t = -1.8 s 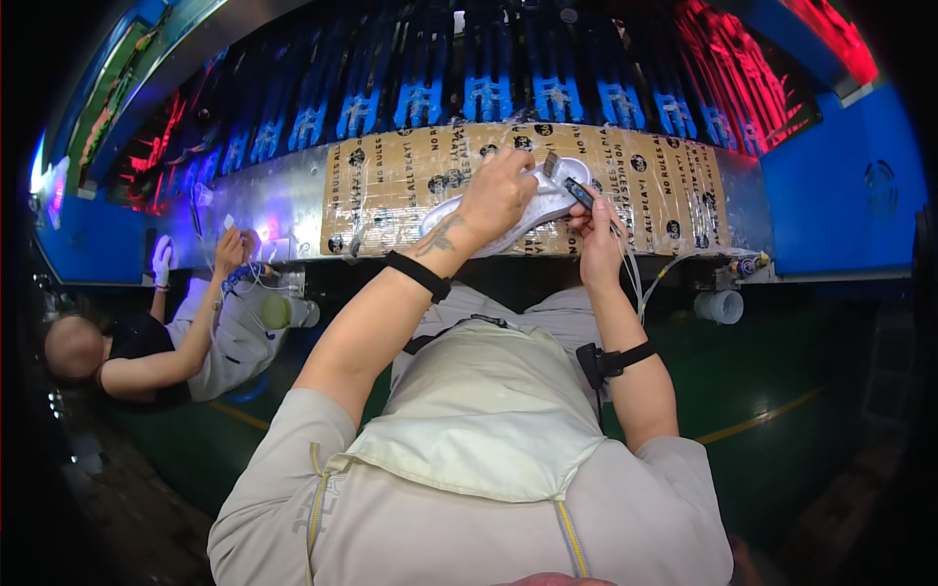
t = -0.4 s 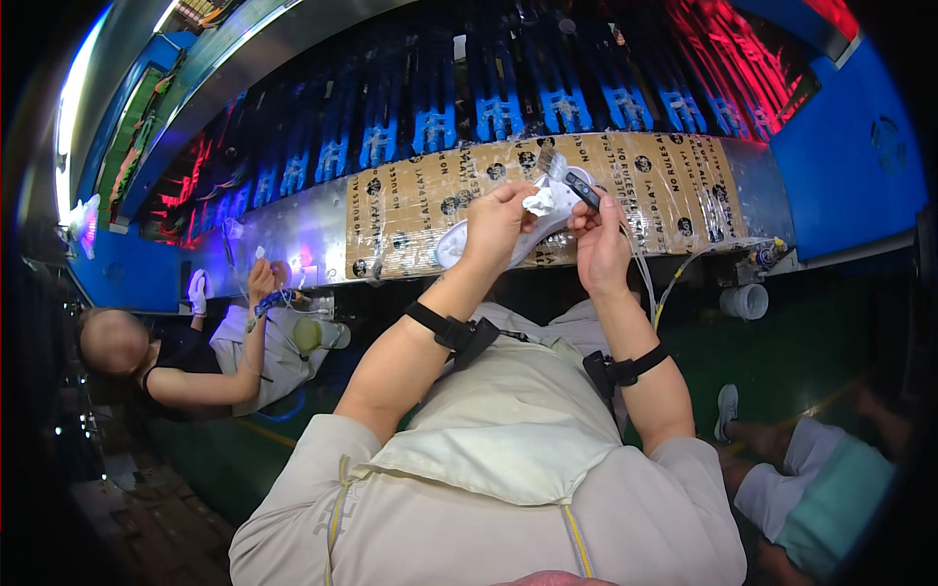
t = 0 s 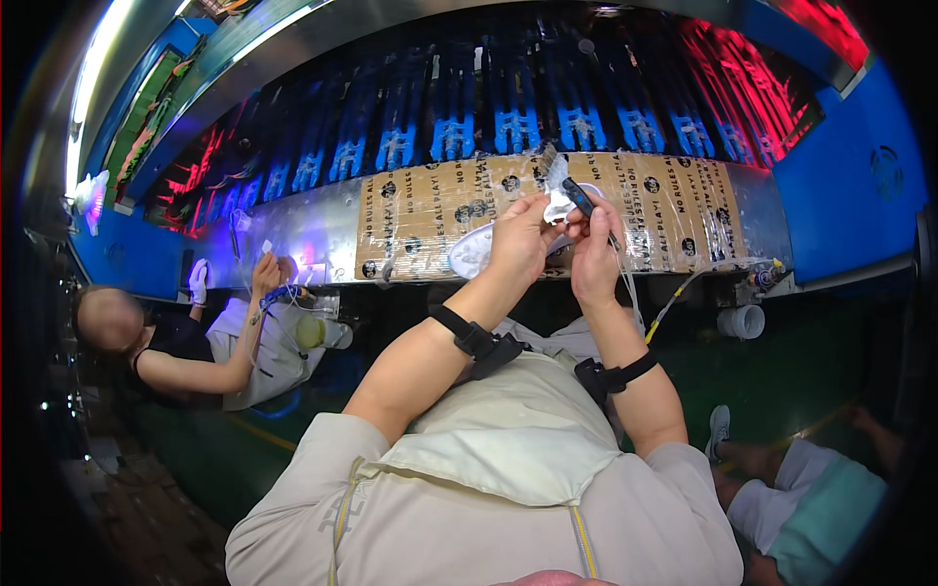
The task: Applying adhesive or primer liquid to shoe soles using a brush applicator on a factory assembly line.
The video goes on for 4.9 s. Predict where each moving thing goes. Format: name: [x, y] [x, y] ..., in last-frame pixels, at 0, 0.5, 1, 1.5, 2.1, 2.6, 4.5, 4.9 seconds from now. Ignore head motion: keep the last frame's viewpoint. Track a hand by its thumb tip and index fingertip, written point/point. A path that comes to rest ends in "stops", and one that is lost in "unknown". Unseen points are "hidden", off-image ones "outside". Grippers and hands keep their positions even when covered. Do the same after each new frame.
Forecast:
black-handled glue brush with feed tube: [577, 196] [564, 194] [564, 193] [583, 174] [564, 190] [570, 188] [578, 205] [572, 210]
small white wiping tissue: [557, 208] [551, 196] [550, 205] [542, 180] [545, 191] [517, 176] [560, 187] [534, 196]
left hand: [543, 194]/[548, 194] [546, 195]/[558, 194] [549, 195]/[555, 199] [530, 179]/[543, 182] [537, 185]/[547, 189] [510, 177]/[519, 174] [544, 204]/[550, 188] [549, 237]/[558, 226]
right hand: [601, 211]/[585, 197] [578, 213]/[572, 196] [586, 204]/[569, 196] [622, 184]/[599, 190] [593, 199]/[569, 198] [600, 200]/[581, 187] [594, 210]/[583, 209] [576, 215]/[572, 206]

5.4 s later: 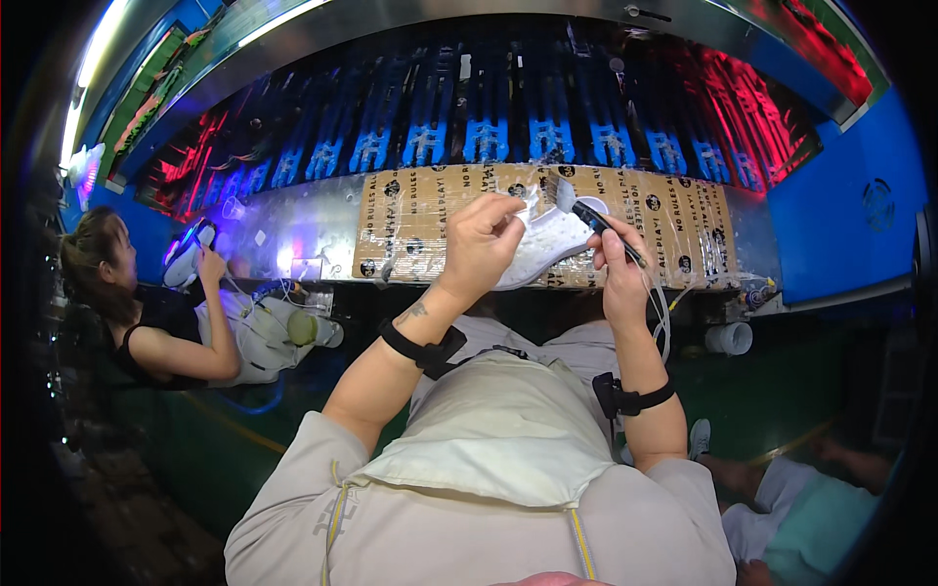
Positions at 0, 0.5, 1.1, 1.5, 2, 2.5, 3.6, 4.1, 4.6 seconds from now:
black-handled glue brush with feed tube: [592, 218] [586, 225] [579, 217] [574, 228] [573, 218] [541, 241] [553, 209] [554, 218] [556, 209]
small white wiping tissue: [522, 214] [575, 213] [543, 195] [557, 209] [508, 202] [535, 208] [531, 218] [533, 196] [528, 224]
left hand: [518, 222]/[522, 208] [562, 233]/[564, 226] [526, 215]/[528, 199] [555, 232]/[551, 224] [502, 219]/[506, 209] [517, 231]/[527, 217] [520, 221]/[527, 209] [521, 224]/[530, 199] [513, 241]/[521, 232]
right hand: [607, 234]/[600, 220] [588, 227]/[579, 217] [592, 231]/[584, 215] [572, 238]/[570, 217] [581, 239]/[581, 218] [557, 264]/[550, 237] [593, 218]/[560, 193] [581, 219]/[553, 197] [591, 216]/[570, 192]

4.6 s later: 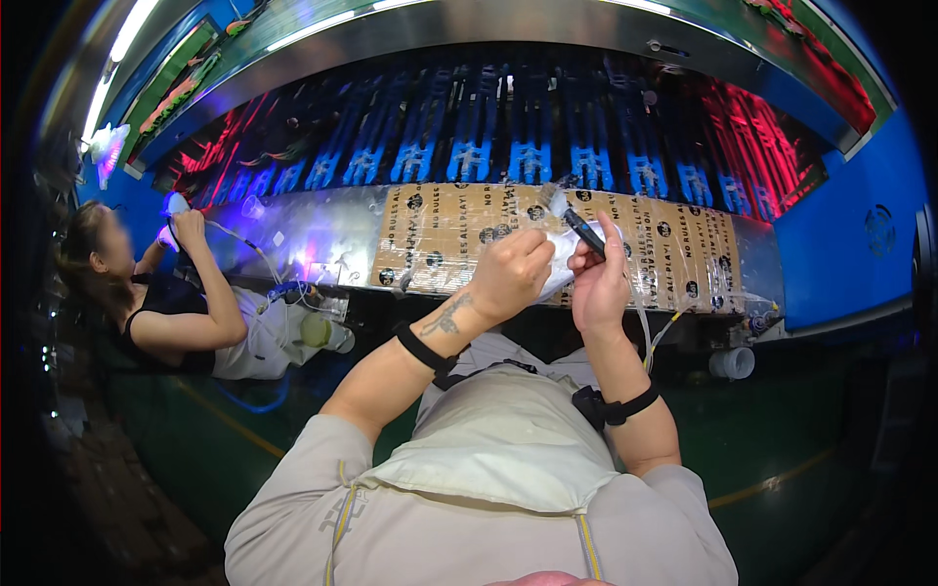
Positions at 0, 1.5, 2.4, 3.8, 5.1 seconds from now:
black-handled glue brush with feed tube: [582, 230] [577, 226] [564, 230] [623, 215] [702, 363]
small white wiping tissue: [555, 243] [517, 249] [514, 258] hidden [773, 279]
white shoe sole: [557, 265] [557, 265] [557, 265] [546, 276] [753, 263]
left hand: [540, 259]/[548, 250] [517, 255]/[518, 242] [521, 261]/[520, 255] [525, 263]/[527, 249] [700, 279]/[730, 250]
right hand: [615, 239]/[595, 215] [613, 238]/[596, 212] [598, 245]/[583, 216] [643, 231]/[628, 228] [701, 371]/[702, 349]

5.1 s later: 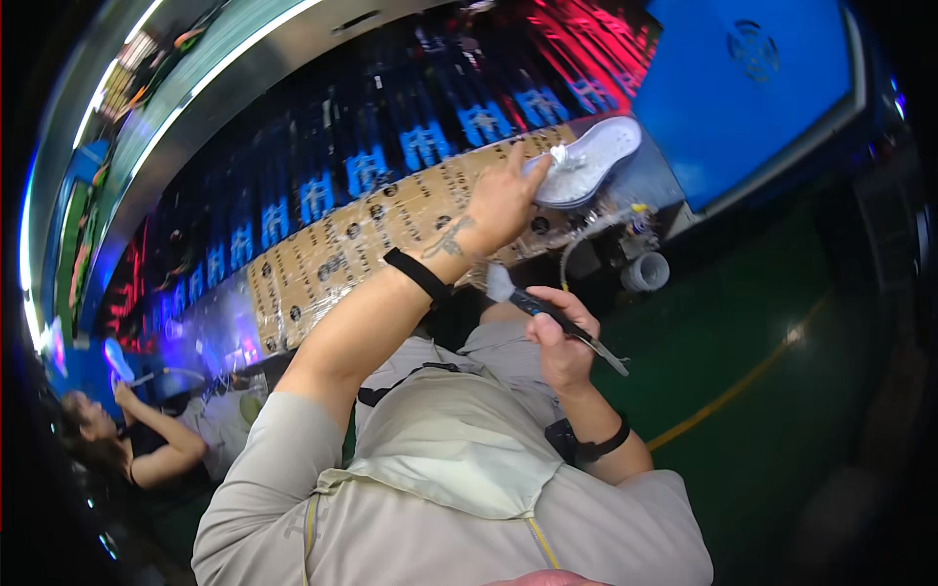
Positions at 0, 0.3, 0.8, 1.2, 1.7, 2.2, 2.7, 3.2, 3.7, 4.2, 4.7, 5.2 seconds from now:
black-handled glue brush with feed tube: [535, 306] [504, 310] [420, 235] [428, 268] [432, 245] [453, 216] [445, 209] [442, 210] [438, 218] [452, 225] [470, 239] [448, 230]
black shoe sole with orange and green edge: hidden hidden hidden hidden hidden hidden hidden hidden hidden [72, 252] [86, 231] [98, 229]
left hand: [526, 211]/[543, 166] [480, 258]/[485, 222] [350, 421]/[355, 426] [372, 409]/[376, 412] [377, 379]/[375, 382] [382, 335]/[379, 331] [385, 332]/[383, 330] [388, 357]/[389, 366] [370, 351]/[388, 356] [116, 240]/[110, 244] [87, 240]/[85, 243] [92, 214]/[84, 226]
right hand: [535, 316]/[532, 291] [505, 321]/[503, 294] [401, 245]/[400, 228] [431, 274]/[430, 260] [439, 251]/[435, 238] [454, 218]/[449, 211] [448, 211]/[443, 203] [447, 211]/[441, 203] [443, 222]/[438, 215] [456, 230]/[452, 222] [468, 247]/[469, 235] [450, 236]/[447, 225]

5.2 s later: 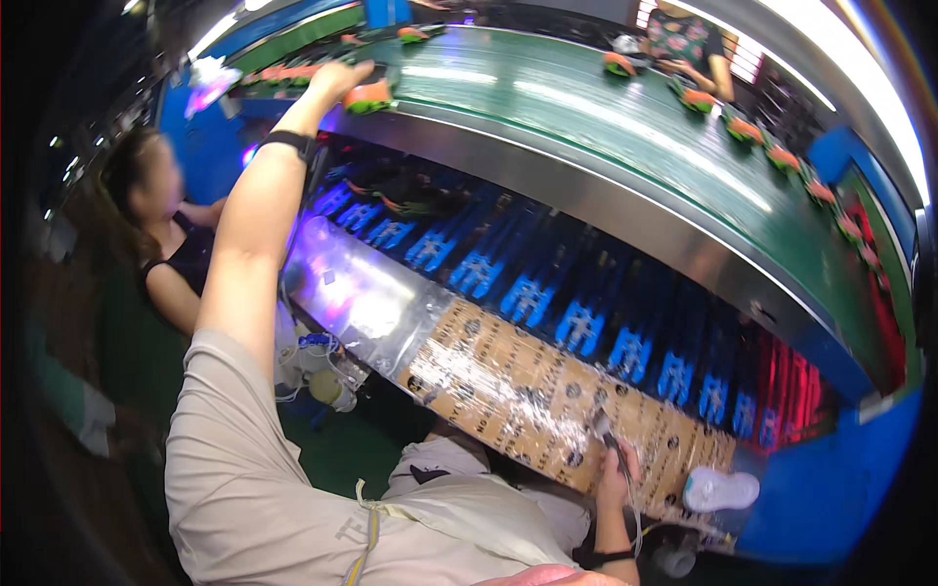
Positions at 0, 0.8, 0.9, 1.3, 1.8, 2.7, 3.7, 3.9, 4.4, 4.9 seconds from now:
black-handled glue brush with feed tube: [613, 445] [605, 426] [592, 415] [558, 403] [561, 397] [549, 399] [528, 408] [542, 405] [503, 440] [493, 445]
black shoe sole with orange and green edge: [366, 88] [510, 397] [518, 416] [510, 415] [501, 398] [513, 428] [512, 429] [508, 428] [496, 410] [468, 369]
left hand: [375, 68]/[353, 62] [507, 376]/[528, 371] [505, 369]/[538, 375] [483, 361]/[532, 367] [485, 332]/[530, 345] [489, 371]/[540, 380] [483, 368]/[532, 378] [478, 365]/[529, 376] [460, 345]/[521, 356] [423, 306]/[503, 320]
right hand: [611, 452]/[615, 441] [607, 431]/[608, 420] [592, 420]/[595, 408] [559, 408]/[561, 396] [562, 401]/[564, 390] [545, 405]/[550, 395] [525, 419]/[531, 399] [529, 419]/[533, 398] [507, 447]/[506, 425] [491, 452]/[491, 431]

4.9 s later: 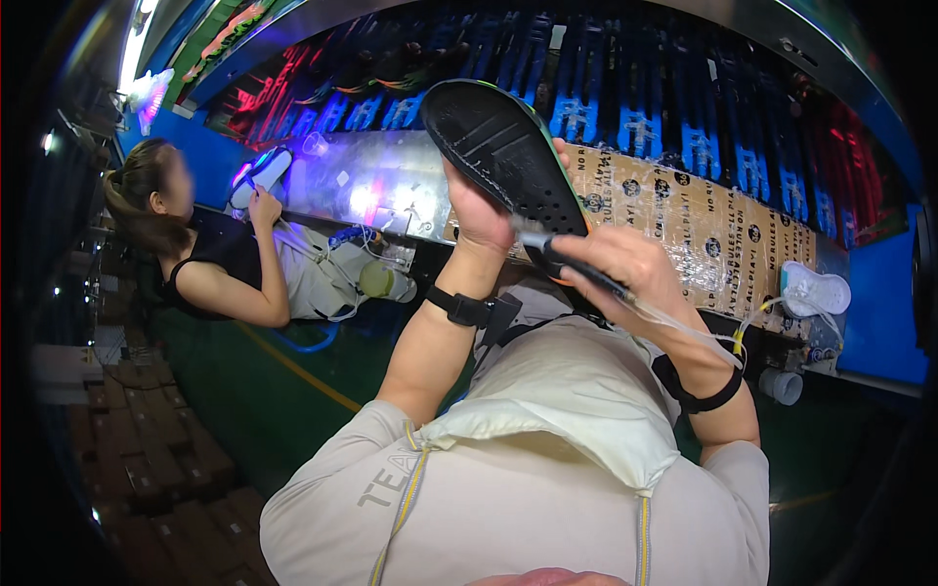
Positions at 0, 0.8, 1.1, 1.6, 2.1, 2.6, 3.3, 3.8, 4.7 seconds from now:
black-handled glue brush with feed tube: [575, 264] [609, 237] [609, 240] [610, 270] [660, 232] [624, 184] [616, 179] [587, 188] [555, 243]
black shoe sole with orange and green edge: [513, 176] [570, 137] [615, 151] [592, 139] [544, 245] [581, 229] [581, 216] [572, 220] [548, 189]
left hand: [442, 141]/[536, 124] [470, 67]/[575, 60] [594, 65]/[639, 117] [575, 64]/[611, 112] [498, 205]/[562, 226] [554, 206]/[597, 209] [549, 200]/[593, 194] [535, 203]/[577, 191] [501, 179]/[575, 174]
right hand: [575, 274]/[567, 246] [606, 263]/[590, 233] [607, 265]/[592, 238] [618, 284]/[602, 258] [659, 236]/[661, 222] [613, 185]/[619, 174] [606, 190]/[616, 168] [585, 198]/[588, 172] [562, 257]/[553, 233]

